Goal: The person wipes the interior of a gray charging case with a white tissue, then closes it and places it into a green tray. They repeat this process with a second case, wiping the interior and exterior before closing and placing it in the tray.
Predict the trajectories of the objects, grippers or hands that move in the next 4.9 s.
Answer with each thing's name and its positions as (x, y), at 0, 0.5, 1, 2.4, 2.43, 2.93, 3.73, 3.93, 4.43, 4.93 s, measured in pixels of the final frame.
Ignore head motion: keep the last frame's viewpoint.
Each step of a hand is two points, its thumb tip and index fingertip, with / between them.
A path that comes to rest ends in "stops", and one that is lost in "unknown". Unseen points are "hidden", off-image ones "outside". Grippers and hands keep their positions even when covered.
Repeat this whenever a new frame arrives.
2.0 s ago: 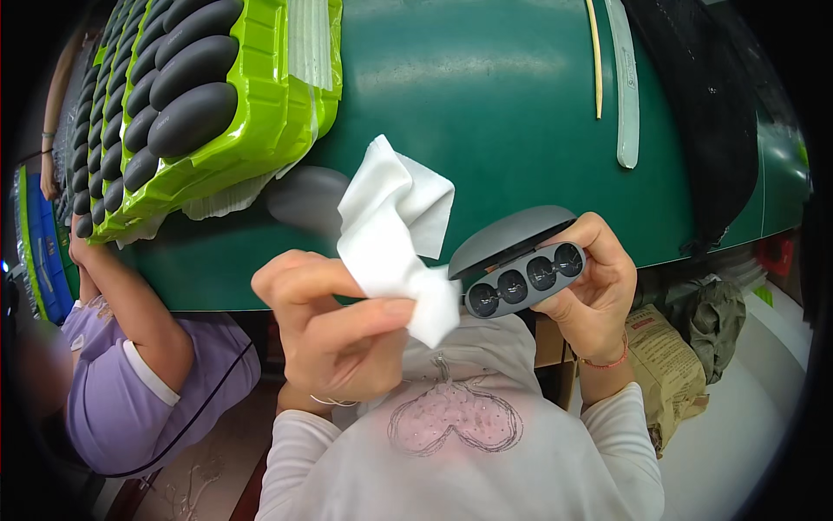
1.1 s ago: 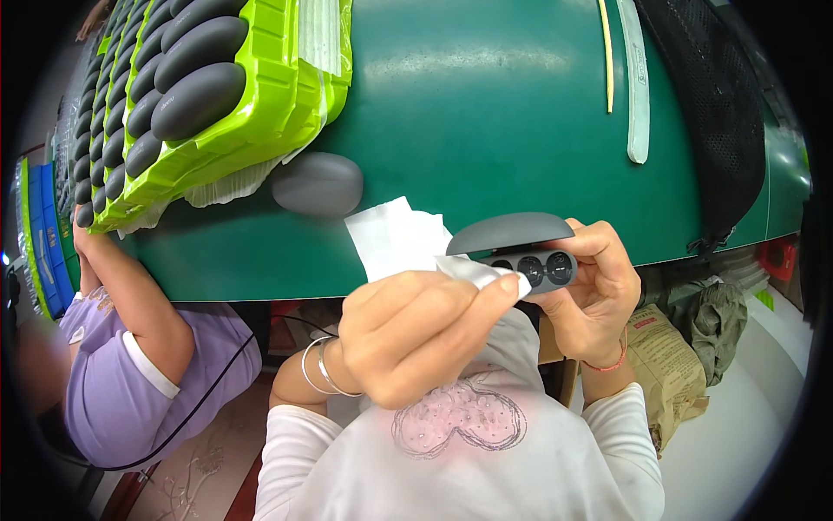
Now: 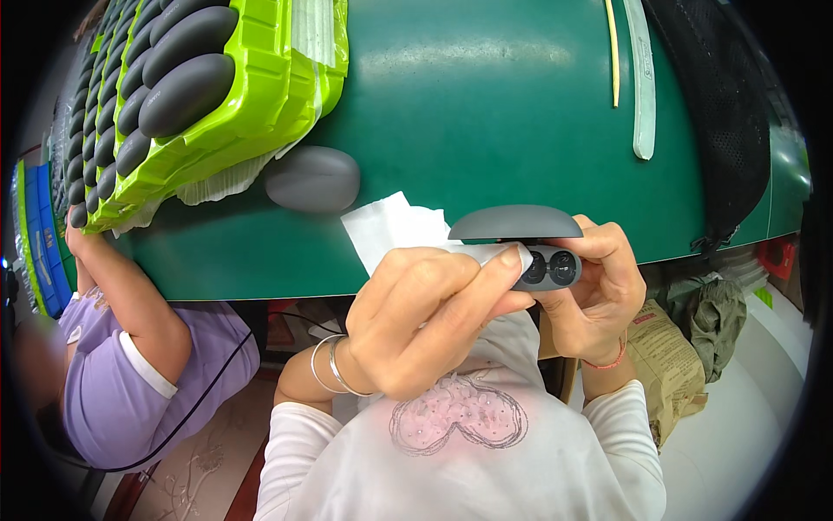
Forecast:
white wiping tissue: (401, 231) (408, 236) (399, 230) (403, 223) (400, 221) (365, 224) (406, 246) (394, 224) (398, 218) hidden
gray charging case with hinged lid and exposed battery: (523, 245) (529, 251) (526, 248) (526, 236) (525, 234) (510, 218) (524, 231) (522, 230) (545, 199) (591, 113)
left hand: (509, 292)/(517, 270) (504, 301)/(495, 292) (503, 298)/(506, 272) (502, 281)/(500, 263) (501, 283)/(499, 264) (498, 263)/(495, 237) (475, 309)/(453, 295) (496, 293)/(474, 263) (436, 274)/(459, 229) unknown
right hand: (521, 285)/(547, 245) (525, 294)/(554, 249) (522, 288)/(549, 244) (521, 277)/(546, 237) (520, 277)/(544, 237) (510, 257)/(533, 227) (536, 270)/(549, 202) (523, 266)/(543, 203) (560, 228)/(570, 180) (600, 146)/(608, 111)

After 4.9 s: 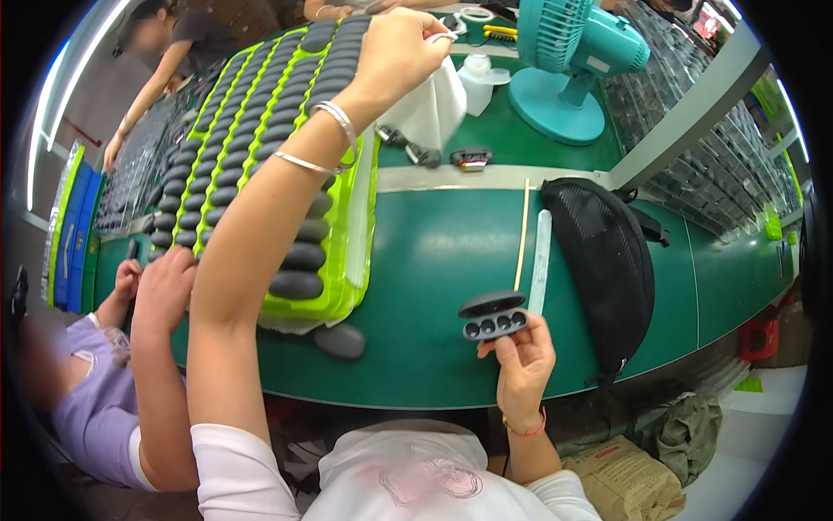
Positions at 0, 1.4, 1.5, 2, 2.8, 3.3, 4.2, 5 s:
white wiping tissue: (429, 104) (456, 84) (454, 84) (422, 335) (417, 356) stops
gray charging case with hinged lid and exposed battery: (493, 317) (487, 325) (488, 324) (527, 326) (475, 372) (477, 374) (474, 378) (480, 370)
left hand: (446, 40)/(439, 34) (449, 63)/(458, 54) (447, 59)/(454, 48) (401, 298)/(410, 276) (444, 397)/(448, 384) (446, 396)/(452, 386) (445, 404)/(445, 390) (452, 396)/(456, 385)
right hand: (495, 336)/(506, 313) (492, 345)/(502, 321) (491, 345)/(501, 321) (527, 358)/(540, 326) (472, 395)/(490, 366) (473, 394)/(491, 368) (472, 401)/(490, 371) (474, 392)/(494, 367)

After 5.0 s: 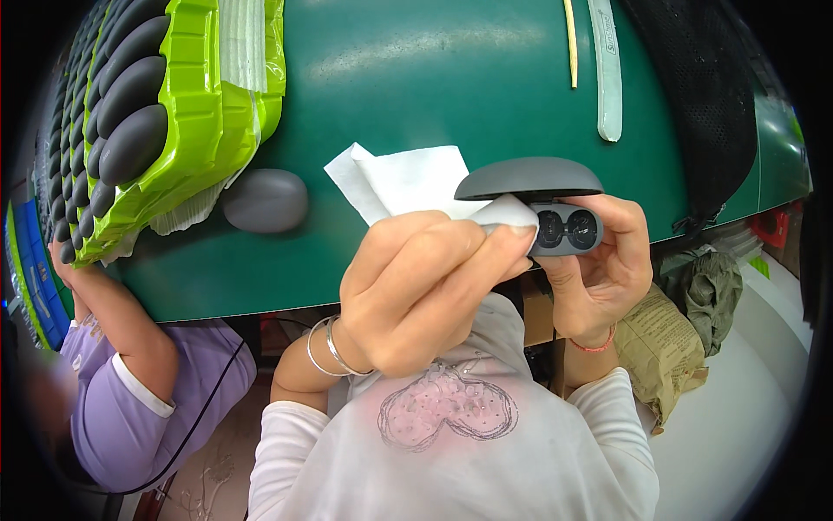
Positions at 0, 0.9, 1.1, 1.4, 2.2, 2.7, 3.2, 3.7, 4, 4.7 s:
white wiping tissue: (409, 184) (409, 177) (406, 174) (409, 179) (409, 180) (426, 194) (434, 186) (436, 193) (431, 201) (411, 197)
gray charging case with hinged lid and exposed battery: (538, 203) (540, 201) (540, 198) (541, 200) (542, 200) (556, 208) (561, 202) (569, 174) (560, 188) (536, 216)
left hand: (487, 253)/(498, 237) (519, 256)/(538, 212) (522, 255)/(542, 214) (494, 251)/(510, 232) (499, 257)/(512, 232) (461, 281)/(432, 265) (441, 217)/(440, 210) (488, 249)/(514, 220) (478, 263)/(509, 257) (442, 264)/(479, 252)
right hand: (530, 246)/(565, 197) (530, 243)/(564, 196) (528, 241)/(566, 197) (528, 241)/(568, 198) (532, 244)/(567, 197) (565, 251)/(592, 187) (571, 246)/(594, 184) (545, 243)/(571, 188) (537, 245)/(567, 193) (526, 253)/(561, 204)

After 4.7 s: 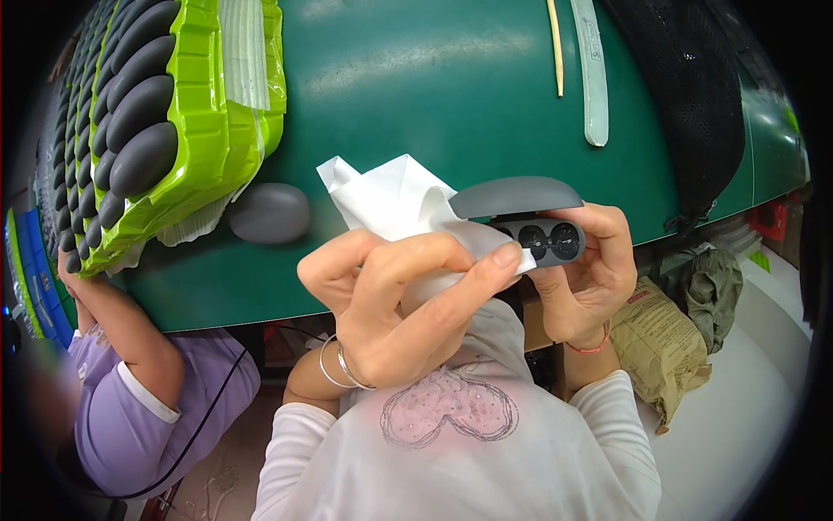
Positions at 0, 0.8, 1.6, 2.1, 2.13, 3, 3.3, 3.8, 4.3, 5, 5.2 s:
white wiping tissue: (406, 208) (403, 200) (401, 204) (412, 207) (411, 206) (414, 201) (413, 213) (405, 201) (409, 183) (377, 206) (361, 198)
gray charging case with hinged lid and exposed battery: (525, 221) (535, 216) (538, 219) (531, 208) (530, 208) (539, 199) (528, 209) (536, 206) (548, 180) (502, 195) (494, 213)
left hand: (437, 271)/(472, 259) (453, 254)/(468, 241) (378, 274)/(367, 255) (438, 255)/(463, 245) (432, 254)/(450, 241) (476, 242)/(501, 251) (457, 272)/(474, 288) (496, 261)/(526, 244) (505, 237)/(526, 219) (313, 247)/(260, 223) (342, 267)/(293, 266)
right hand: (517, 258)/(548, 209) (529, 261)/(564, 200) (551, 257)/(568, 194) (528, 257)/(554, 198) (526, 257)/(552, 199) (521, 250)/(549, 197) (526, 256)/(551, 201) (524, 250)/(546, 202) (532, 220)/(561, 185) (513, 242)/(525, 178) (508, 266)/(525, 191)

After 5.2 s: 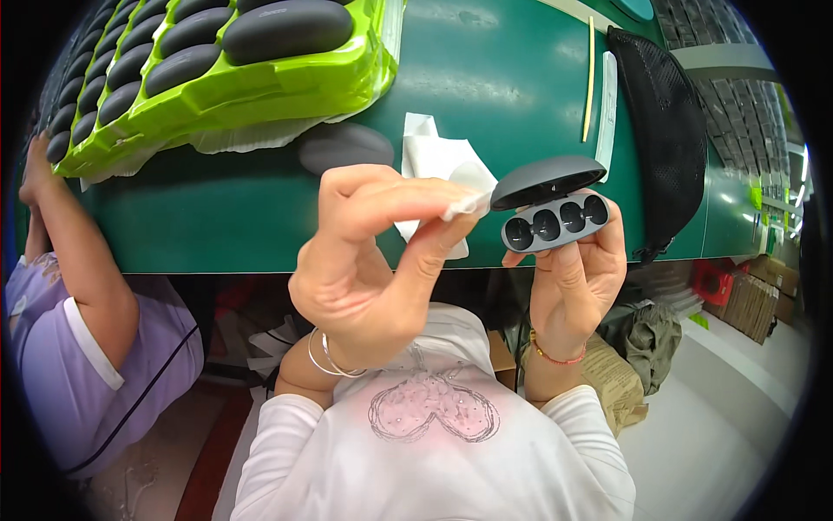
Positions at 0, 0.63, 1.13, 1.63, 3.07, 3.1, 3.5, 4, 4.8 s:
white wiping tissue: (442, 169) (450, 188) (451, 172) stops
gray charging case with hinged lid and exposed battery: (552, 203) (547, 192) (545, 214) (465, 258) (434, 311) (434, 312) (445, 298) (461, 277) (461, 288)
left hand: (435, 214)/(413, 193) (486, 248)/(517, 254) (484, 241)/(475, 170) (436, 304)/(399, 201) (431, 313)/(410, 306) (428, 313)/(405, 308) (435, 304)/(425, 288) (421, 313)/(398, 230) (423, 330)/(439, 248)
right hand: (560, 240)/(572, 194) (551, 228)/(572, 190) (569, 243)/(564, 193) (465, 285)/(493, 205) (438, 359)/(442, 256) (439, 360)/(443, 257) (451, 349)/(458, 243) (445, 339)/(481, 268) (451, 388)/(473, 265)

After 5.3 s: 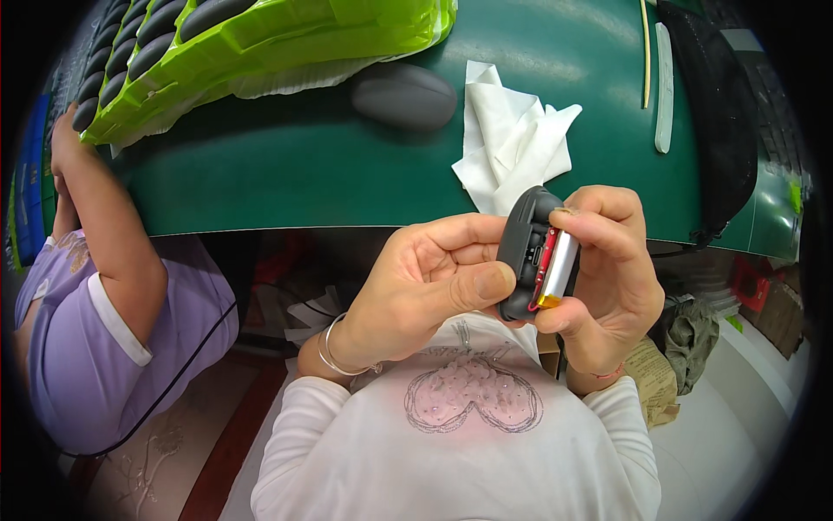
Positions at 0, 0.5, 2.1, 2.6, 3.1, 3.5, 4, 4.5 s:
gray charging case with hinged lid and exposed battery: (535, 255) (464, 156) (535, 152) (541, 160) (489, 140) (524, 110) (560, 153) (563, 164)
hollow gray bottom shell: hidden hidden hidden outside hidden (616, 126) (630, 165) (631, 178)
left hand: (488, 278)/(510, 229) (444, 240)/(431, 137) (541, 185)/(522, 111) (551, 198)/(534, 119) (495, 192)/(456, 101) (520, 156)/(465, 65) (553, 195)/(523, 115) (549, 209)/(525, 129)
right hand: (515, 331)/(553, 218) outside outside unknown

